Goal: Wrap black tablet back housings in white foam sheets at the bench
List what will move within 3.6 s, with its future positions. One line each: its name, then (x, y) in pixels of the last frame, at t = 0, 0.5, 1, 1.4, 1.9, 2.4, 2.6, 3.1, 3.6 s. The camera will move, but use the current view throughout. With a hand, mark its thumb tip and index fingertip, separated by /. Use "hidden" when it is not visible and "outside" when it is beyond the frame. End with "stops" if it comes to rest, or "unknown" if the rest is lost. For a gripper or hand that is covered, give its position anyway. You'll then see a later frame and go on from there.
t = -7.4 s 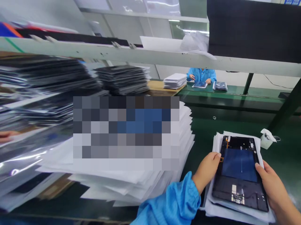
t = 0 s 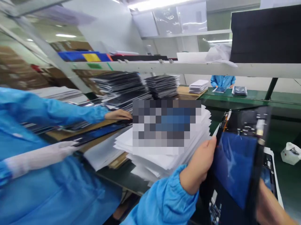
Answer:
black tablet back housing with blue film: (235, 169) (227, 171) (218, 173) (229, 189) (232, 184) (228, 169) (187, 119) (167, 123) (167, 123)
white foam sheet: hidden (225, 182) (245, 186) (230, 194) (230, 190) (224, 156) (182, 124) (164, 130) (164, 130)
black tablet back housing with blue film: (268, 175) (268, 175) (268, 175) (268, 175) (268, 175) (268, 175) (268, 175) (268, 175) (253, 188)
right hand: (251, 172)/(245, 164) (236, 185)/(234, 192) (253, 181)/(247, 180) (245, 184)/(244, 178) (247, 181)/(246, 176) (247, 185)/(249, 182) (259, 186)/(259, 182) (275, 185)/(274, 184) (272, 174)/(273, 173)

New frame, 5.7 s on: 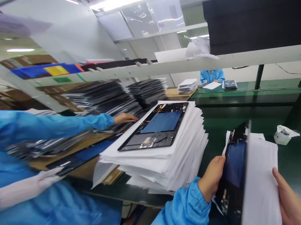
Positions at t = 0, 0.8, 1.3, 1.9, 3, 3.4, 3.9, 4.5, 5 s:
black tablet back housing with blue film: (234, 172) (250, 165) (252, 169) (252, 169) (247, 163) (247, 163) (247, 163) (248, 164) (249, 162)
white foam sheet: (262, 181) (248, 171) (245, 175) (244, 175) (246, 168) (244, 170) (244, 170) (246, 172) (247, 170)
left hand: (227, 155)/(229, 164) (210, 166)/(219, 174) (210, 165)/(210, 161) (212, 169)/(213, 165) (221, 182)/(222, 166) (224, 179)/(227, 171) (222, 179)/(227, 176) (221, 173)/(226, 179) (222, 176)/(225, 183)
right hand: (269, 168)/(257, 170) (264, 166)/(260, 161) (266, 169)/(261, 166) (267, 169)/(263, 166) (222, 175)/(219, 179) (227, 168)/(226, 171) (227, 167)/(226, 173) (225, 169)/(222, 162) (227, 172)/(229, 172)

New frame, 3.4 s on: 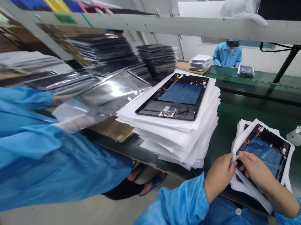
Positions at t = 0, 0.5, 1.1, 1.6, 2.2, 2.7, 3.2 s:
black tablet back housing with blue film: (264, 154) (264, 154) (265, 156) (265, 154) (263, 157) (261, 162) (262, 161)
white foam sheet: (262, 160) (261, 160) (263, 162) (263, 161) (262, 160) (259, 166) (260, 165)
left hand: (235, 163)/(238, 157) (233, 163)/(237, 160) (233, 157)/(236, 163) (233, 160)/(235, 167) (232, 160)/(235, 166) (226, 153)/(228, 154) (239, 141)/(238, 147)
right hand: (240, 154)/(236, 156) (240, 153)/(235, 158) (237, 154)/(232, 147) (239, 158)/(238, 157) (240, 163)/(237, 165) (271, 156)/(269, 150) (285, 173)/(286, 173)

